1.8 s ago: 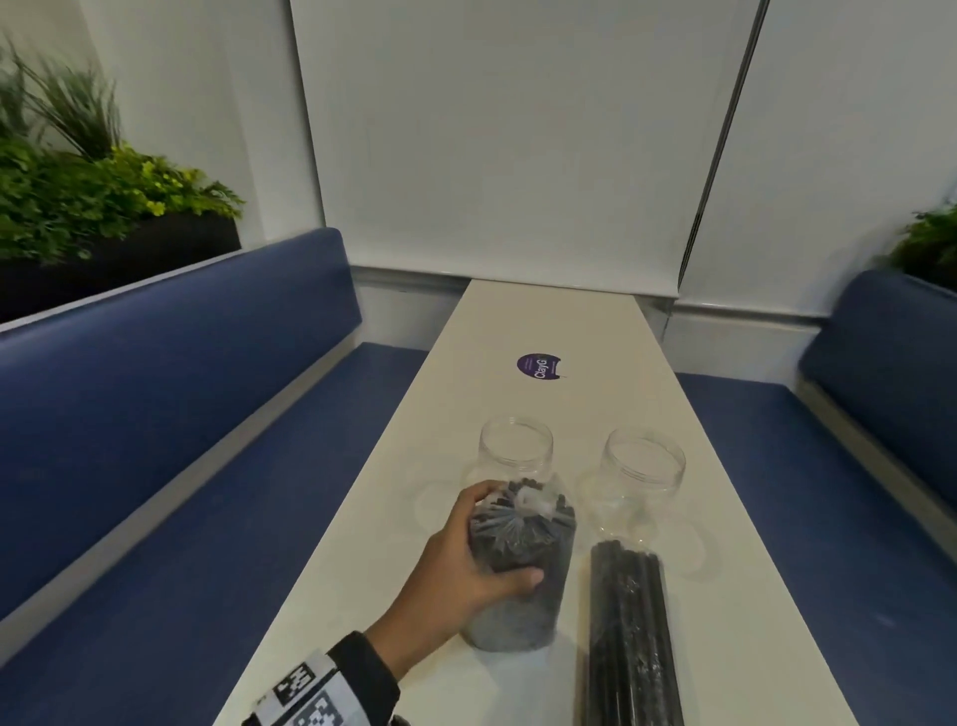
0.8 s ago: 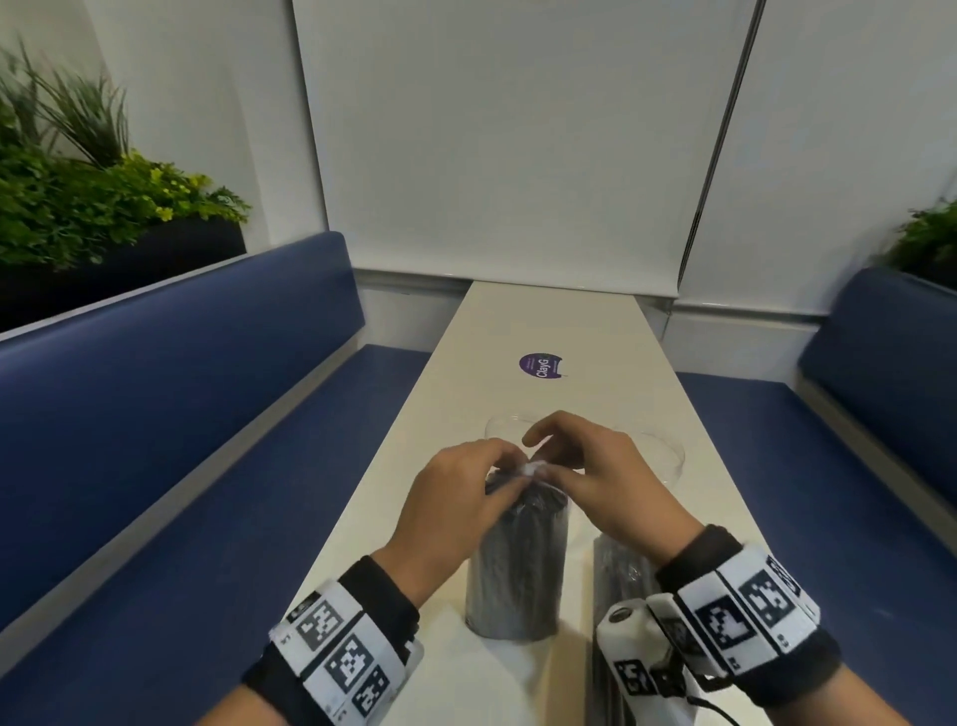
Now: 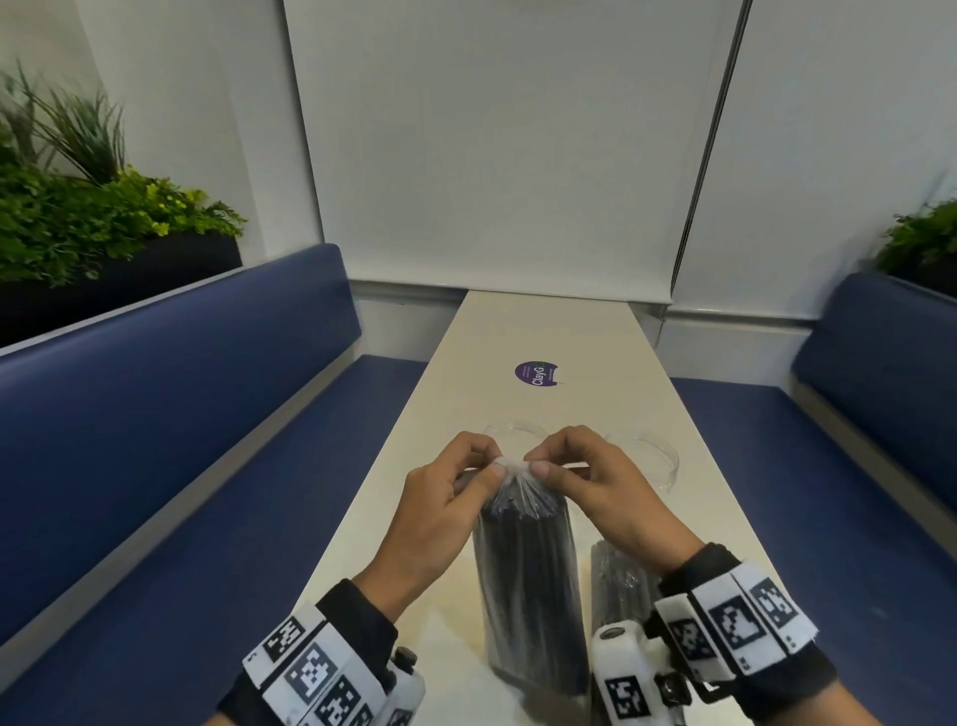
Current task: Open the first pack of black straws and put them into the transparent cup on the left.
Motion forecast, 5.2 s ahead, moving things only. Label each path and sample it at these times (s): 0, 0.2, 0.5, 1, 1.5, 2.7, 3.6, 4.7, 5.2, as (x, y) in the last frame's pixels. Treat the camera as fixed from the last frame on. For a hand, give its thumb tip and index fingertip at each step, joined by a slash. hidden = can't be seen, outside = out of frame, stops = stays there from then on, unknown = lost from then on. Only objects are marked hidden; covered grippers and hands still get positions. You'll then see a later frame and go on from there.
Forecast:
bundle of thin black straws: (531, 584) (518, 580) (497, 598) (514, 565) (515, 568) (514, 568) (542, 466) (516, 404) (515, 456)
clear plastic straw bag: (531, 576) (518, 573) (496, 583) (512, 555) (513, 555) (513, 581) (541, 465) (519, 382) (520, 338)
left hand: (502, 464)/(503, 464) (474, 437)/(478, 440) (461, 405)/(464, 405) (527, 602)/(478, 454) (530, 629)/(510, 530) (530, 622)/(506, 518) (489, 466)/(521, 427) (518, 365)/(504, 330) (495, 295)/(510, 296)
right hand: (531, 463)/(530, 463) (544, 466)/(539, 470) (534, 491)/(534, 442) (485, 529)/(517, 459) (497, 587)/(524, 494) (508, 597)/(521, 517) (556, 425)/(547, 417) (549, 336)/(517, 379) (535, 312)/(559, 296)

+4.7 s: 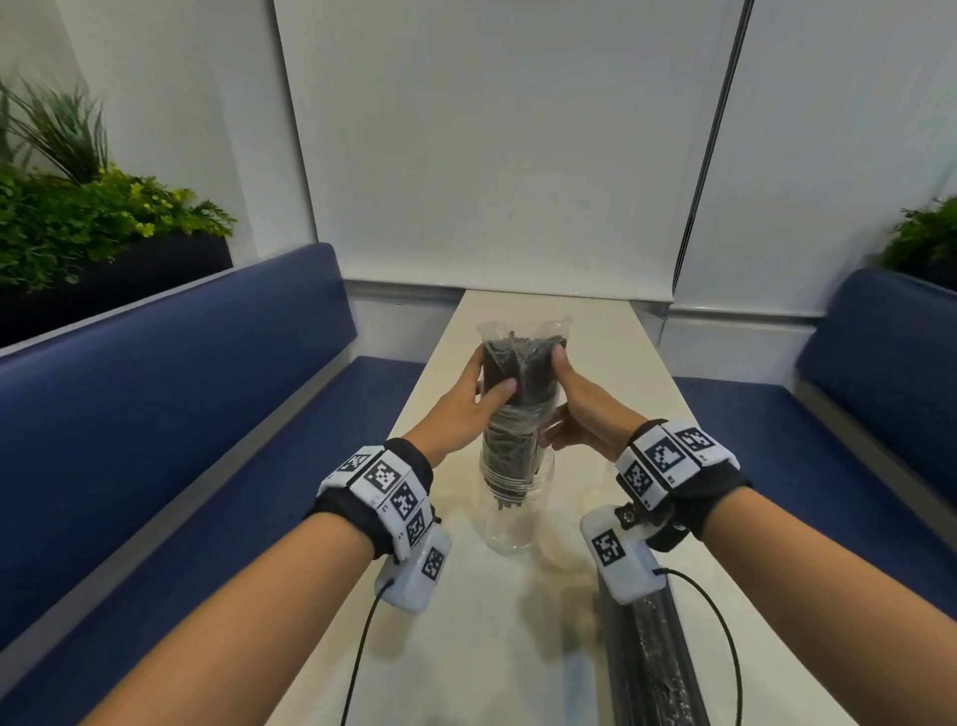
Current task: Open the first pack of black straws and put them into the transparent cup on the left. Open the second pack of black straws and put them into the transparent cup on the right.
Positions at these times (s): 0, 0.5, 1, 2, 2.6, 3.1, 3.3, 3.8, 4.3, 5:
bundle of thin black straws: (517, 419) (516, 474) (516, 474) (516, 474) (516, 474) (511, 460) (514, 451) (518, 459) stops
clear plastic straw bag: (520, 397) (520, 350) (502, 320) (499, 614) outside stops
bundle of thick black straws: (650, 659) (650, 659) (650, 659) (650, 659) (650, 659) (650, 659) (650, 659) (650, 659) (623, 572) outside
printed clear plastic straw bag: (650, 659) (650, 659) (650, 659) (650, 659) (650, 659) (650, 659) (650, 659) (650, 659) (623, 572) outside
left hand: (519, 377)/(503, 339) (493, 302)/(510, 302) (422, 270)/(388, 246) (500, 598)/(507, 586) (507, 576)/(484, 595) (534, 481)/(504, 405) (535, 456)/(505, 399) (528, 446)/(460, 357) (485, 544)/(486, 504) (580, 522)/(595, 506)
right hand: (553, 346)/(518, 392) (538, 321)/(563, 302) (549, 327)/(543, 318) (540, 535)/(530, 509) (534, 508)/(574, 438) (489, 458)/(516, 405) (485, 429)/(508, 402) (527, 398)/(579, 358) (592, 546)/(614, 527) (617, 615)/(668, 513)

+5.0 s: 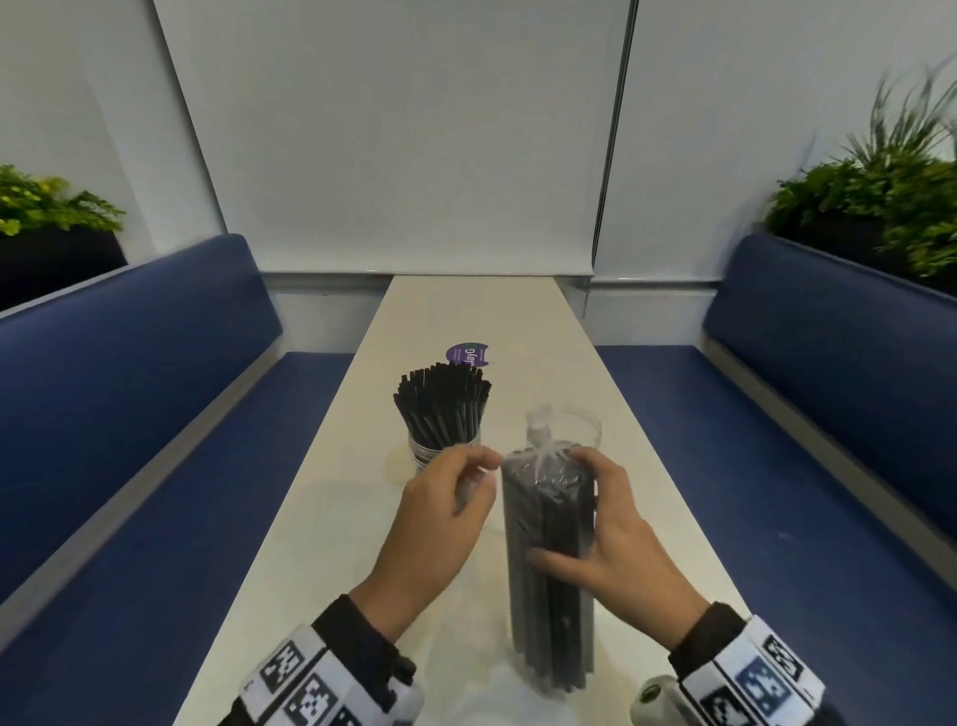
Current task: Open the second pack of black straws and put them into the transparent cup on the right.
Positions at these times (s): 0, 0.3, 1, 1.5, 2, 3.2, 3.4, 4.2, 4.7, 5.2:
bundle of thick black straws: (549, 566) (548, 585) (547, 586) (538, 572) stops
left hand: (492, 477)/(505, 460) (540, 466)/(537, 449) (542, 460)/(537, 446) (530, 440)/(526, 435) (517, 433)/(513, 435) (527, 401)/(505, 367) (568, 557)/(518, 426) (562, 561)/(515, 440) (566, 580)/(522, 478) (571, 570)/(524, 471)
right hand: (529, 553)/(565, 456) (524, 571)/(560, 483) (549, 450)/(546, 455) (536, 426)/(536, 431) (535, 426)/(536, 430) (522, 435)/(508, 442) (520, 444)/(509, 440) (530, 532)/(553, 426) (511, 588)/(541, 483) (512, 587)/(551, 463)

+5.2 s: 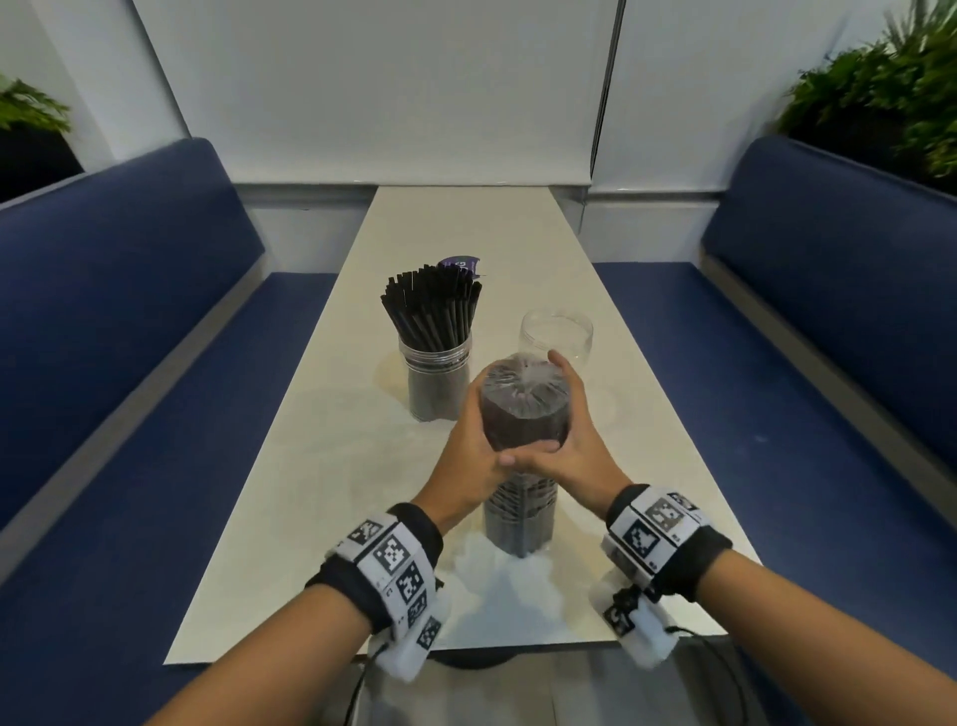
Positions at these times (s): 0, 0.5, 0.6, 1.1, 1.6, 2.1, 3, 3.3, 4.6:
bundle of thick black straws: (523, 457) (523, 456) (523, 456) (521, 456) (523, 454) (523, 455) (569, 259) (566, 262) (567, 351)
printed clear plastic straw bag: (523, 457) (523, 459) (523, 463) (521, 474) (522, 487) (522, 489) (569, 256) (567, 241) (563, 298)
left hand: (559, 451)/(514, 364) (541, 474)/(483, 354) (540, 479)/(497, 379) (534, 428)/(497, 358) (547, 483)/(504, 390) (552, 507)/(516, 423) (581, 267)/(564, 232) (573, 196)/(547, 209) (563, 272)/(556, 272)
right hand: (502, 466)/(541, 355) (504, 452)/(536, 364) (500, 463)/(531, 386) (510, 443)/(531, 373) (508, 521)/(532, 427) (515, 505)/(527, 410) (593, 234)/(577, 285) (599, 227)/(575, 291) (579, 232)/(575, 233)

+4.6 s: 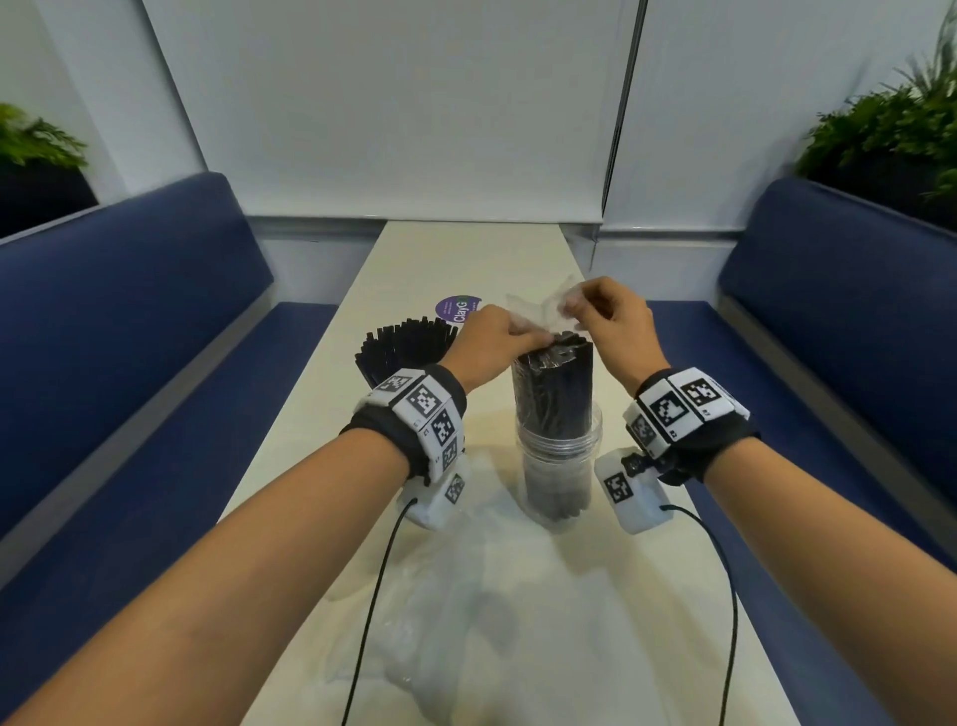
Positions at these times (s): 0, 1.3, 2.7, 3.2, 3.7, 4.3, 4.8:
bundle of thick black straws: (556, 424) (541, 403) (540, 401) (537, 387) (543, 389) (536, 419) (536, 417)
printed clear plastic straw bag: (553, 364) (547, 343) (554, 349) (549, 327) (551, 330) (551, 341) (549, 319)
left hand: (553, 336)/(546, 334) (529, 306)/(527, 331) (552, 317)/(530, 334) (579, 336)/(543, 292) (578, 349)/(544, 311) (545, 288)/(555, 313) (539, 272)/(552, 292)
right hand: (571, 294)/(566, 294) (550, 320)/(575, 293) (517, 396)/(568, 328) (521, 385)/(577, 307) (527, 400)/(578, 316) (539, 345)/(546, 341) (517, 369)/(548, 326)

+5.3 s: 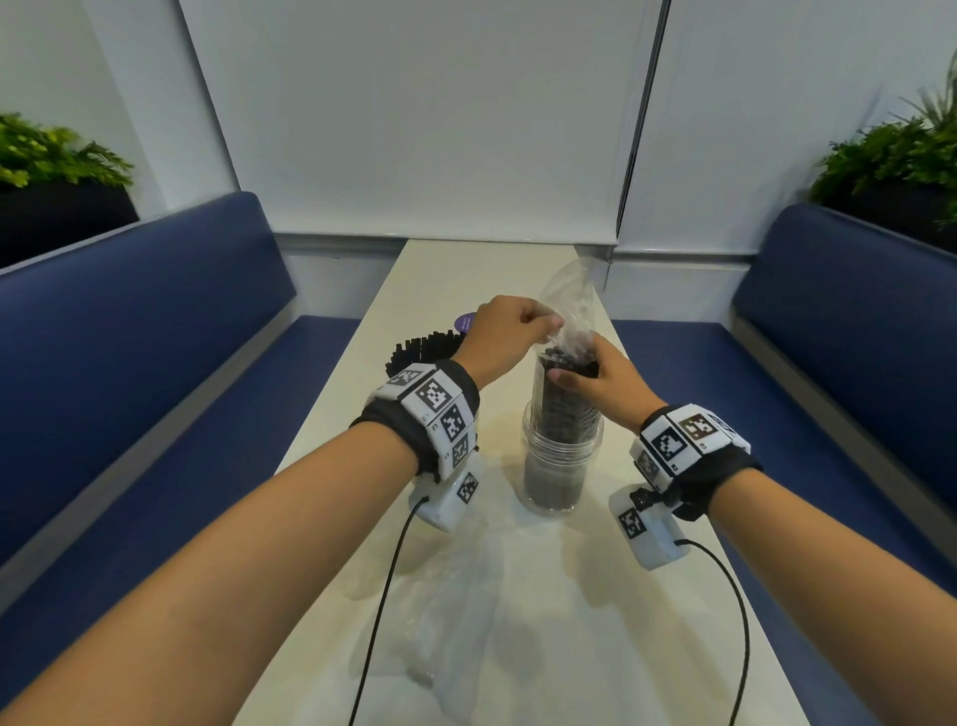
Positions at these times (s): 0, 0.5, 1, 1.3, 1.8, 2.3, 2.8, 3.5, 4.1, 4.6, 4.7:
printed clear plastic straw bag: (568, 332) (575, 325) (566, 345) (591, 320) (581, 308) (585, 306) (596, 306) (619, 299) (647, 291) (632, 319) (629, 326)
left hand: (560, 315)/(558, 316) (567, 364)/(557, 332) (558, 351)/(546, 348) (583, 360)/(555, 325) (563, 339)/(556, 353) (549, 334)/(540, 335) (573, 356)/(561, 332) (572, 340)/(555, 357) (578, 315)/(578, 323) (574, 375)/(563, 354) (578, 373)/(563, 341)
right hand: (546, 367)/(557, 342) (573, 348)/(587, 341) (561, 375)/(562, 348) (582, 337)/(590, 329) (568, 332)/(585, 308) (552, 369)/(554, 344) (562, 335)/(571, 322) (548, 414)/(595, 338) (566, 345)/(572, 319) unknown

